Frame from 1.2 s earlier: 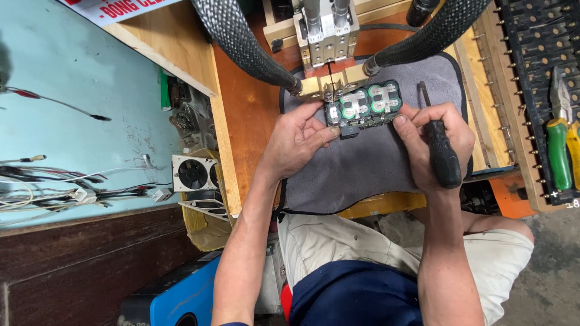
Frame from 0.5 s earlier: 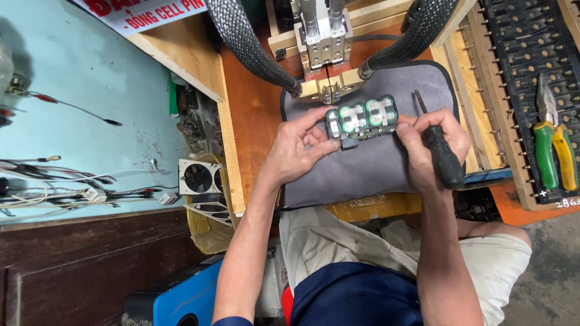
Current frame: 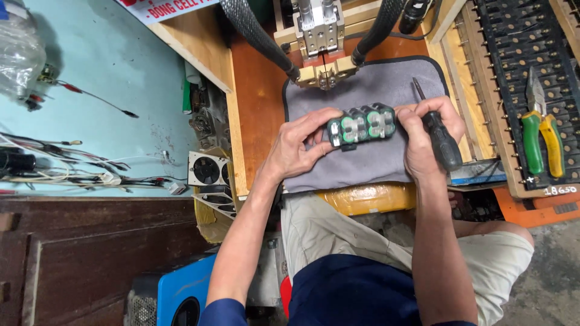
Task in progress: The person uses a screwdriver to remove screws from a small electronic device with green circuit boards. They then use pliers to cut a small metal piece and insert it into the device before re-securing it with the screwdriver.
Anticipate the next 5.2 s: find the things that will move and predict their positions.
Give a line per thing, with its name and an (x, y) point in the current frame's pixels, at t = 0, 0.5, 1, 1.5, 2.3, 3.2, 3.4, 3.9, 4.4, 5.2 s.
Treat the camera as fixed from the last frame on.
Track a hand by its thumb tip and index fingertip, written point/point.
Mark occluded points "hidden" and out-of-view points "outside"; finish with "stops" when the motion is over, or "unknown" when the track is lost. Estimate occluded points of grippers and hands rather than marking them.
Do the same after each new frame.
battery pack with green circuit board: (361, 127) (363, 125) (352, 133) (357, 146) (224, 242) (243, 249) (257, 219) (442, 190) outside hidden
black-handled screwdriver: (438, 132) (441, 132) (430, 137) (426, 134) (279, 158) (235, 92) (297, 169) (532, 239) outside hidden
grey cloth with black edging: (364, 145) (364, 145) (364, 145) (364, 145) (256, 146) (229, 63) (234, 61) stops
left hand: (339, 142)/(340, 111) (341, 150)/(336, 120) (331, 149)/(329, 127) (336, 171)/(329, 142) (196, 259)/(212, 240) (213, 257)/(227, 232) (230, 222)/(243, 203) (403, 176)/(410, 157) (550, 154)/(532, 145) unknown
right hand: (405, 107)/(417, 118) (400, 117)/(414, 123) (389, 122)/(404, 128) (384, 118)/(398, 122) (268, 131)/(279, 143) (226, 82)/(227, 81) (285, 135)/(285, 148) (487, 216)/(486, 218) outside unknown

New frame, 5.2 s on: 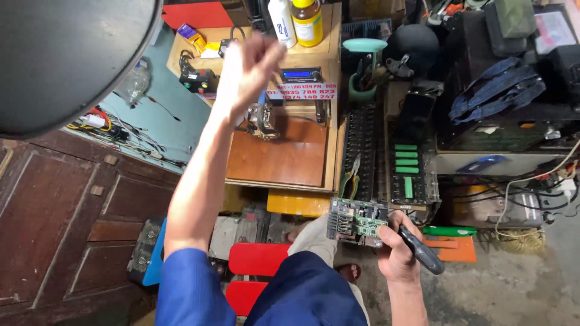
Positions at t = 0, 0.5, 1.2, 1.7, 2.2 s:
battery pack with green circuit board: (358, 223) (381, 207) (326, 143) (324, 134) (312, 122)
black-handled screwdriver: (415, 245) (440, 231) (378, 145) (376, 135) (364, 127)
right hand: (383, 229)/(400, 236) (407, 215)/(422, 222) (344, 140)/(361, 149) (343, 131)/(361, 139) (331, 121)/(348, 132)

